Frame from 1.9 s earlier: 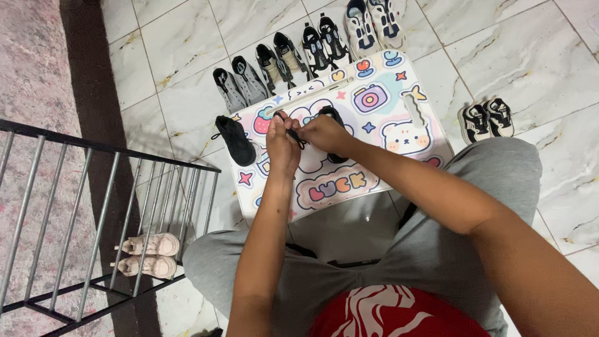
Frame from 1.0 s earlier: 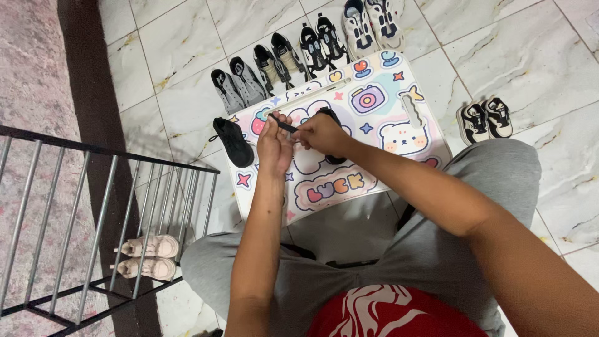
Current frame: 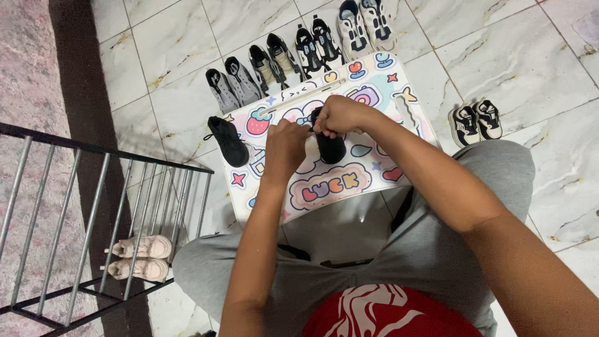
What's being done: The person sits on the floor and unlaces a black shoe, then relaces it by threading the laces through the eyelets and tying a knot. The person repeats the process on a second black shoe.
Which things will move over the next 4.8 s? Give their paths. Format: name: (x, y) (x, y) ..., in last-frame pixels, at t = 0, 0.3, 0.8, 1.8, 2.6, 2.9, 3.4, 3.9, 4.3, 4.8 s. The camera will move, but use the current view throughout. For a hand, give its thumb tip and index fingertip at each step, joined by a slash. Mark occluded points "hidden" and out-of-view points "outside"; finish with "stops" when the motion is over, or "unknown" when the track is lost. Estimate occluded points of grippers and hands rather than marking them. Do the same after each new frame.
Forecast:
left hand: (310, 134)/(308, 132) (310, 133)/(312, 134) (291, 118)/(298, 117) (291, 114)/(297, 99) (326, 131)/(324, 119) (327, 129)/(328, 121) (329, 129)/(326, 119) (330, 130)/(317, 115) (322, 128)/(315, 114) (313, 138)/(303, 120)
right hand: (321, 128)/(320, 132) (320, 122)/(320, 126) (302, 117)/(300, 117) (310, 112)/(303, 110) (340, 95)/(339, 93) (335, 108)/(332, 105) (332, 117)/(333, 117) (336, 115)/(332, 118) (344, 130)/(345, 118) (343, 142)/(342, 112)

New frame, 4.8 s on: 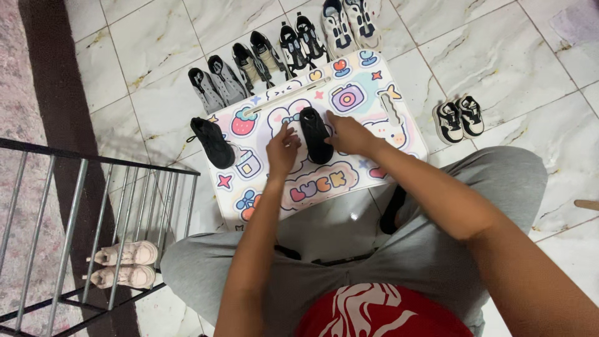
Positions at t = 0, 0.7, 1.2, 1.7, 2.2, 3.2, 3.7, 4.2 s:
black high-top lace-up shoe: (316, 136) (315, 132) (322, 124) (384, 65) (393, 70) (388, 69) (386, 67) (385, 62)
left hand: (298, 139)/(287, 121) (316, 158)/(306, 131) (327, 154)/(314, 125) (387, 105)/(373, 73) (399, 97)/(397, 68) (399, 93)/(395, 69) (388, 91)/(374, 69) (311, 96)/(294, 68)
right hand: (328, 143)/(327, 113) (328, 160)/(321, 127) (330, 154)/(327, 118) (393, 103)/(392, 72) (397, 96)/(402, 73) (392, 99)/(401, 67) (405, 79)/(412, 48) (327, 64)/(317, 27)

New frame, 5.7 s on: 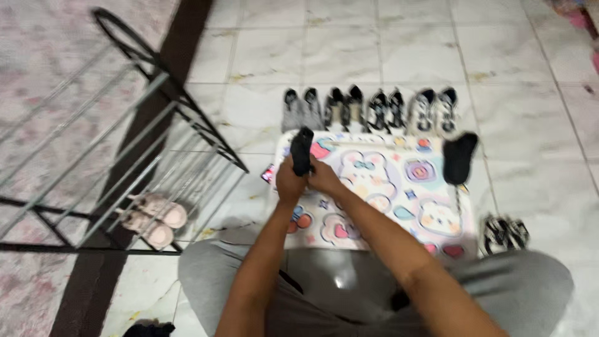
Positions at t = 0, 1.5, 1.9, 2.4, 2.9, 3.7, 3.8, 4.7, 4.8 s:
black high-top lace-up shoe: (301, 152) (383, 180) (383, 180) (384, 177) (396, 178) (391, 170) (391, 165) (391, 151) (382, 158)
left hand: (306, 169)/(297, 154) (359, 185)/(345, 161) (351, 168)/(350, 150) (368, 180)/(372, 147) (380, 185)/(377, 155) (374, 187)/(373, 173) (372, 182)/(371, 166) (364, 180)/(367, 161) (366, 182)/(366, 160)
right hand: (305, 177)/(306, 153) (402, 198)/(404, 159) (420, 204)/(414, 178) (412, 227)/(402, 206) (399, 223)/(398, 194) (397, 192)/(402, 171) (395, 188)/(403, 166) (364, 191)/(360, 159) (368, 182)/(372, 144)

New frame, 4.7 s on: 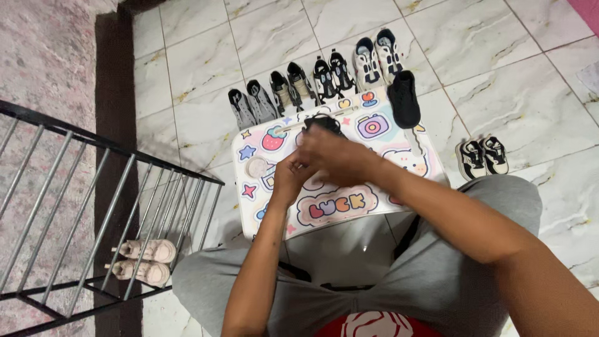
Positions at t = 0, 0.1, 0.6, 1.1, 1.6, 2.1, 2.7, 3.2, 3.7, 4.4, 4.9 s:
black high-top lace-up shoe: (323, 133) (317, 142) (321, 136) (317, 135) (306, 128) (300, 124) (300, 123) (309, 124) (318, 125) (301, 124) (299, 123)
left hand: (317, 167)/(314, 146) (319, 167)/(313, 145) (320, 165)/(312, 142) (310, 159)/(301, 137) (300, 151)/(292, 134) (293, 148)/(287, 131) (294, 149)/(289, 132) (301, 150)/(296, 133) (306, 155)/(301, 136) (289, 148)/(283, 131) (285, 149)/(283, 127)
right hand: (314, 181)/(299, 149) (313, 171)/(303, 131) (309, 160)/(311, 115) (305, 167)/(313, 122) (307, 187)/(309, 144) (310, 182)/(311, 143) (315, 164)/(319, 130) (306, 175)/(302, 143) (311, 184)/(299, 157) (330, 141)/(342, 111) (327, 142)/(329, 115)

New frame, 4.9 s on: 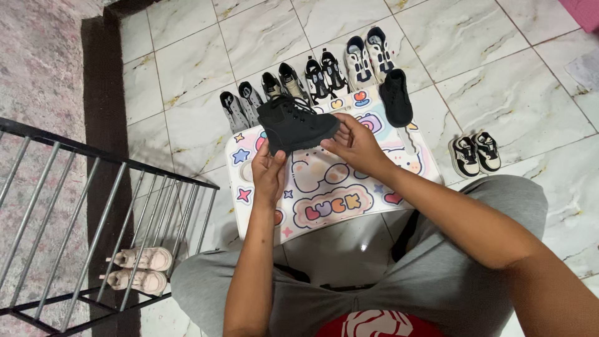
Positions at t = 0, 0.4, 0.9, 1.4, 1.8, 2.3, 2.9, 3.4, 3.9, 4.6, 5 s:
black high-top lace-up shoe: (295, 126) (307, 121) (307, 115) (304, 117) (316, 123) (316, 129) (318, 125) (311, 132) (317, 135) (310, 129) (315, 137)
left hand: (282, 153)/(279, 131) (309, 149)/(296, 132) (313, 150)/(298, 126) (302, 158)/(278, 123) (304, 159)/(284, 127) (299, 162)/(293, 134) (295, 161)/(293, 135) (284, 161)/(293, 138) (289, 167)/(291, 136) (316, 167)/(273, 124) (324, 170)/(273, 128)
right hand: (324, 144)/(325, 118) (313, 153)/(332, 121) (316, 162)/(313, 141) (315, 158)/(304, 131) (314, 157)/(296, 134) (309, 173)/(303, 122) (305, 194)/(300, 139) (315, 147)/(328, 101) (327, 139)/(339, 94) (309, 182)/(295, 150) (317, 171)/(302, 137)

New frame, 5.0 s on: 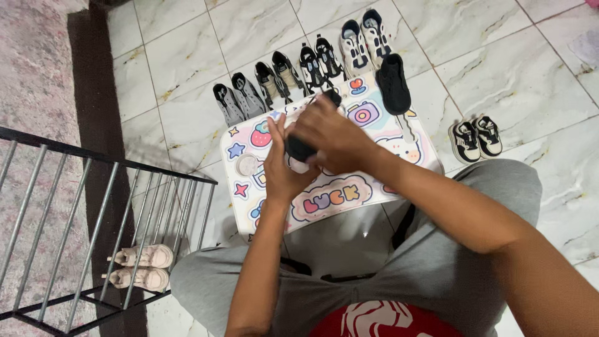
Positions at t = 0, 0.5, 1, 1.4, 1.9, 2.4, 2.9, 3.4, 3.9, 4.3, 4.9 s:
black high-top lace-up shoe: (310, 126) (309, 129) (309, 131) (305, 125) (302, 122) (327, 151) stops
left hand: (321, 160)/(265, 119) (322, 161)/(273, 119) (312, 157)/(261, 119) (267, 143)/(286, 129) (295, 150)/(272, 128) (337, 175)/(302, 147) (326, 153)/(313, 130) (314, 145)/(312, 138) (317, 142)/(316, 131) (311, 144)/(306, 134) (324, 152)/(312, 145)
right hand: (313, 161)/(296, 127) (312, 161)/(299, 129) (311, 156)/(301, 127) (308, 143)/(313, 98) (321, 134)/(322, 104) (330, 149)/(330, 118) (332, 148)/(337, 141) (332, 149)/(330, 139) (335, 145)/(333, 139) (333, 138)/(331, 131) (333, 136)/(333, 130)

